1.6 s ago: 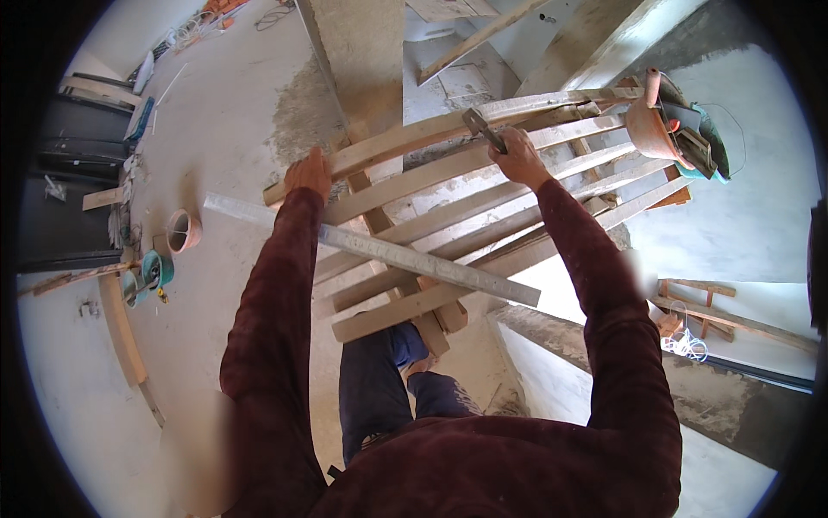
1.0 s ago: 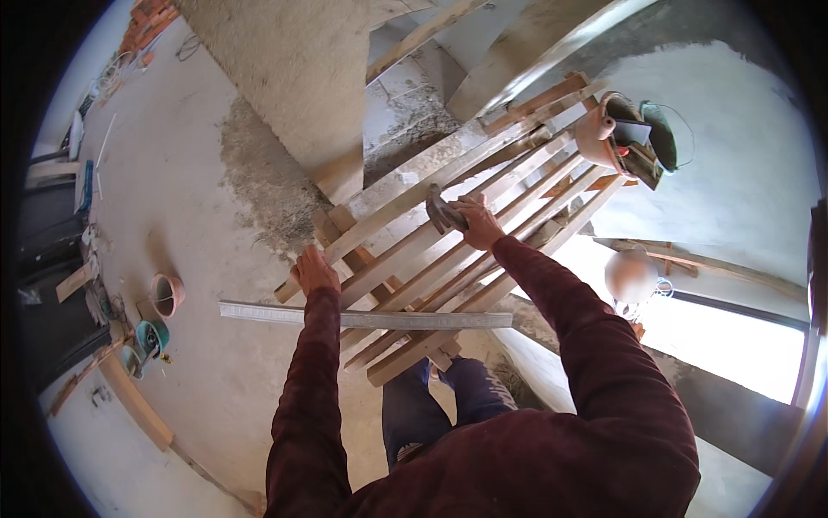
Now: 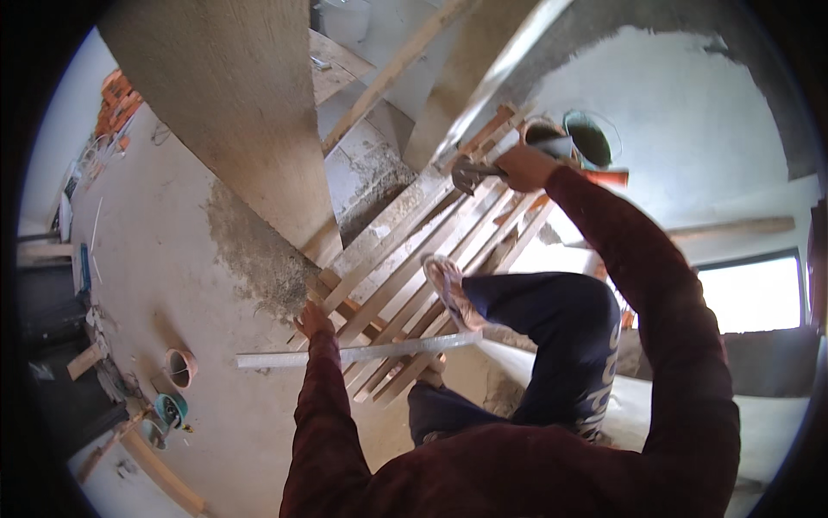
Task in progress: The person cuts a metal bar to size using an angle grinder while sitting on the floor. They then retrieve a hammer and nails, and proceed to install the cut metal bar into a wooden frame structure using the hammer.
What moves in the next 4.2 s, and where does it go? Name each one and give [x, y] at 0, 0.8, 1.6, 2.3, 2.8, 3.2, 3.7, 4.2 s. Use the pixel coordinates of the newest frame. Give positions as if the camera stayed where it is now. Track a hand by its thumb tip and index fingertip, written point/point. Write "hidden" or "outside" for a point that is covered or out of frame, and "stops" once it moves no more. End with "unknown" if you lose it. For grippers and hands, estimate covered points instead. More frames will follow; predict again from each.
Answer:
long silver metal bar: [362, 352] [354, 367] [349, 103] [338, 134] [357, 57] [345, 65] outside hidden
claw hammer with orange handle: [530, 172] [501, 168] [705, 169] [510, 260] [444, 255] [448, 284] [602, 88] hidden
left hand: [319, 307]/[314, 303] [346, 353]/[341, 351] [323, 157]/[321, 152] [352, 67]/[366, 85] [307, 92]/[317, 115] [321, 122]/[321, 135] outside unknown
right hand: [508, 177]/[507, 175] [489, 179]/[491, 178] [722, 91]/[715, 91] [509, 193]/[508, 200] [425, 217]/[417, 230] [430, 243]/[424, 257] [591, 60]/[591, 61] unknown

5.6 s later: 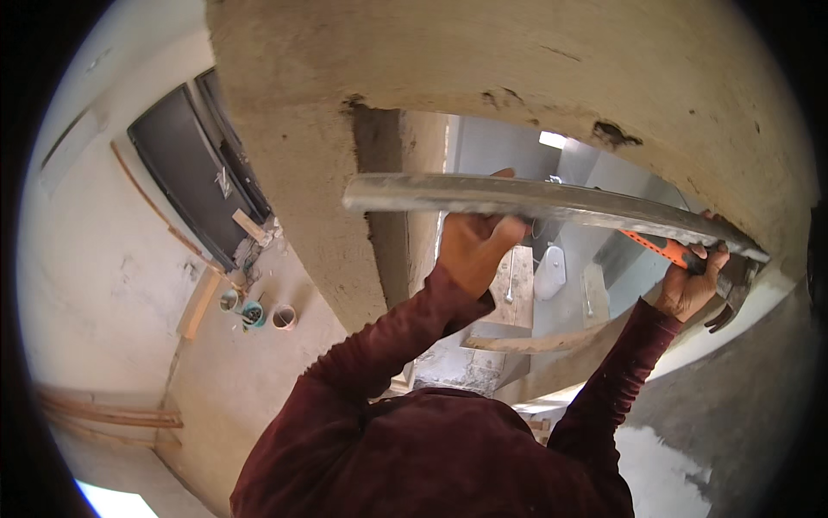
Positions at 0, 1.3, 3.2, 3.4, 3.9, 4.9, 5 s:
long silver metal bar: [569, 205] [598, 166] [556, 174] [538, 170] hidden hidden hidden
claw hammer with orange handle: [686, 259] [697, 255] [580, 371] [502, 338] [497, 254] [492, 251] [490, 255]
left hand: [525, 227]/[513, 185] [568, 176]/[557, 175] [548, 183]/[545, 169] [544, 183]/[541, 168] unknown
right hand: [725, 254]/[725, 230] [730, 251]/[727, 239] [567, 351]/[566, 350] [501, 336]/[497, 310] [482, 232]/[481, 223] [468, 227]/[472, 227] [468, 224]/[472, 224]

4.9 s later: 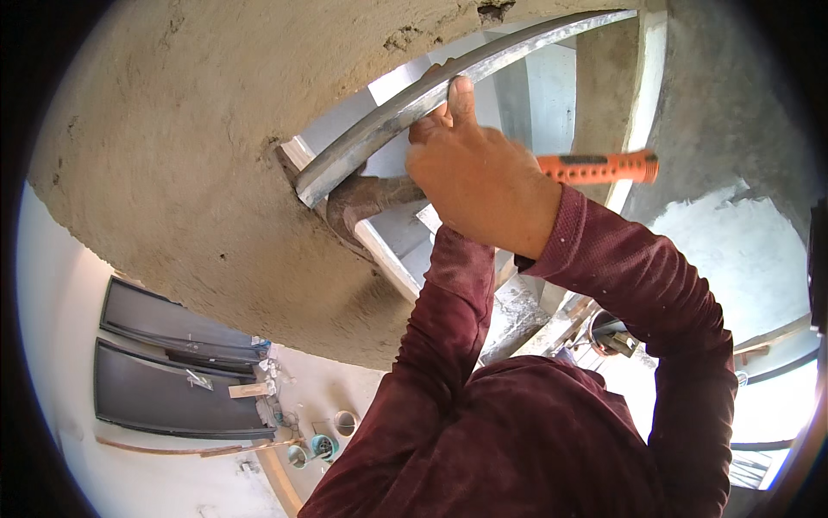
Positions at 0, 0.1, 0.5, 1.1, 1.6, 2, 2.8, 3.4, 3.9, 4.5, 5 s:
claw hammer with orange handle: [485, 179] [489, 183] [476, 173] [472, 182] [475, 177] [481, 158] [492, 151] [474, 144] [474, 140] stops
right hand: [448, 180]/[451, 177] [447, 177]/[450, 174] [437, 177]/[433, 171] [431, 180]/[435, 179] [435, 177]/[438, 170] [445, 163]/[447, 160] [444, 153]/[432, 149] [453, 155]/[434, 140] [454, 144]/[429, 133] [459, 146]/[436, 137] [460, 141]/[437, 131]

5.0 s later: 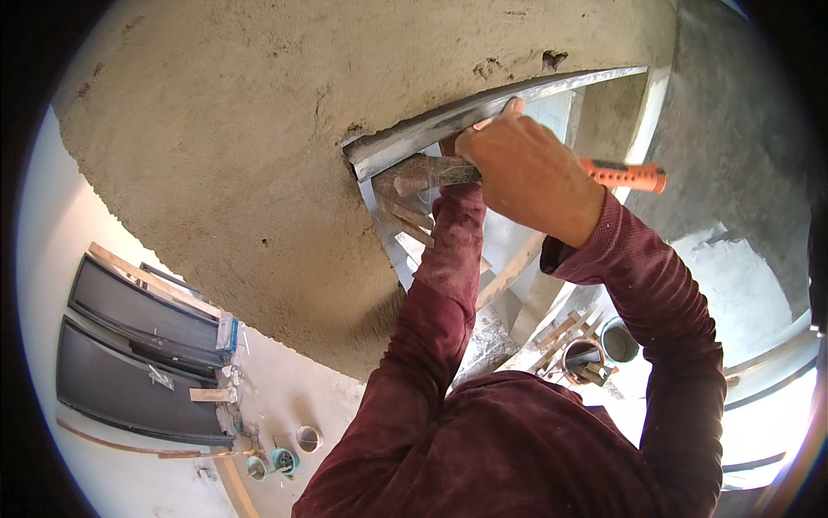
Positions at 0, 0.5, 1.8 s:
long silver metal bar: hidden [482, 107] [496, 98]
claw hammer with orange handle: [517, 171] [511, 180] [599, 258]
right hand: [501, 168]/[480, 155] [493, 179]/[477, 159] [574, 244]/[573, 247]

